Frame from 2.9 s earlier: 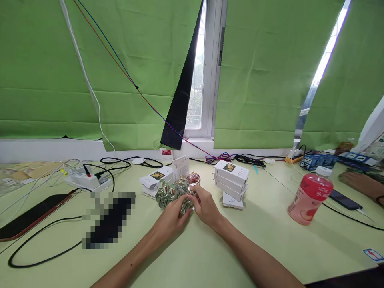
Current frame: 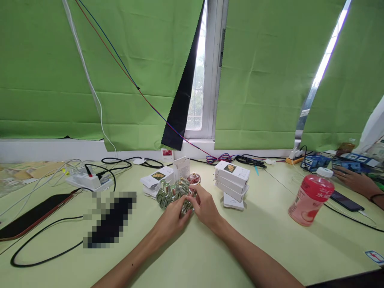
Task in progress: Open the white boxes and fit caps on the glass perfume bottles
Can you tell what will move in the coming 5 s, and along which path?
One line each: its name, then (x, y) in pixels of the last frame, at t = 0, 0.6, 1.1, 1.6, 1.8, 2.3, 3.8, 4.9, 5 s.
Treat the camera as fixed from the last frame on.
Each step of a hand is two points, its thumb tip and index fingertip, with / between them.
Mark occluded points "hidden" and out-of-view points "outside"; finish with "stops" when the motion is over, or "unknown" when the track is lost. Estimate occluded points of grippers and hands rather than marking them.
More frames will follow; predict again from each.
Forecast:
right hand: (190, 196)/(188, 189) (191, 194)/(188, 189) (192, 195)/(186, 188) (191, 194)/(187, 190) (190, 195)/(187, 191) (193, 193)/(188, 188) (191, 194)/(190, 192) stops

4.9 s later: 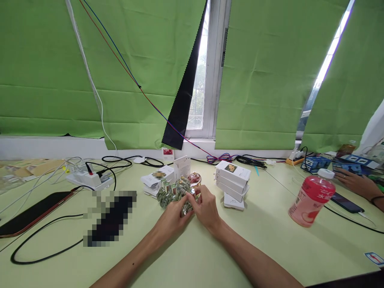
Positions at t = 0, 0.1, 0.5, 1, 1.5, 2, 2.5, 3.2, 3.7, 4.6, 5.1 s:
left hand: (192, 210)/(193, 201) (192, 210)/(193, 202) (191, 210)/(194, 205) (191, 210)/(193, 204) (191, 210)/(191, 209) (192, 210)/(193, 202) (191, 210)/(193, 203) (192, 210)/(192, 206) (191, 210)/(193, 202) (191, 209)/(192, 205) (192, 210)/(192, 207)

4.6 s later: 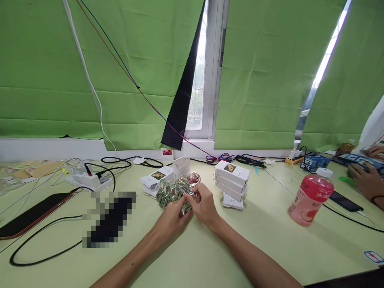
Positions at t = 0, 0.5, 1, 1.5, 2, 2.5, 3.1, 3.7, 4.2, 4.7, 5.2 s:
right hand: (188, 194)/(193, 197) (188, 195)/(191, 193) (189, 195)/(188, 194) (188, 194)/(191, 197) (186, 194)/(195, 197) (189, 196)/(188, 191) (189, 196)/(187, 193) (187, 196)/(192, 195) stops

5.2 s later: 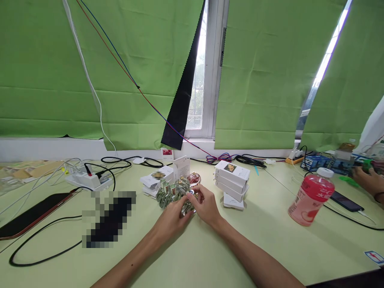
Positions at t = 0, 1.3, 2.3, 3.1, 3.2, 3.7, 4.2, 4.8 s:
left hand: (191, 210)/(193, 200) (191, 210)/(190, 208) (186, 208)/(189, 194) (184, 205)/(186, 192) (184, 206)/(186, 192) (183, 203)/(185, 190) (179, 203)/(184, 192) (180, 199)/(183, 189)
right hand: (189, 194)/(191, 194) (188, 197)/(190, 195) (187, 200)/(189, 193) (187, 200)/(188, 193) (187, 200)/(187, 193) (185, 203)/(186, 195) (183, 209)/(181, 195) (190, 199)/(186, 186)

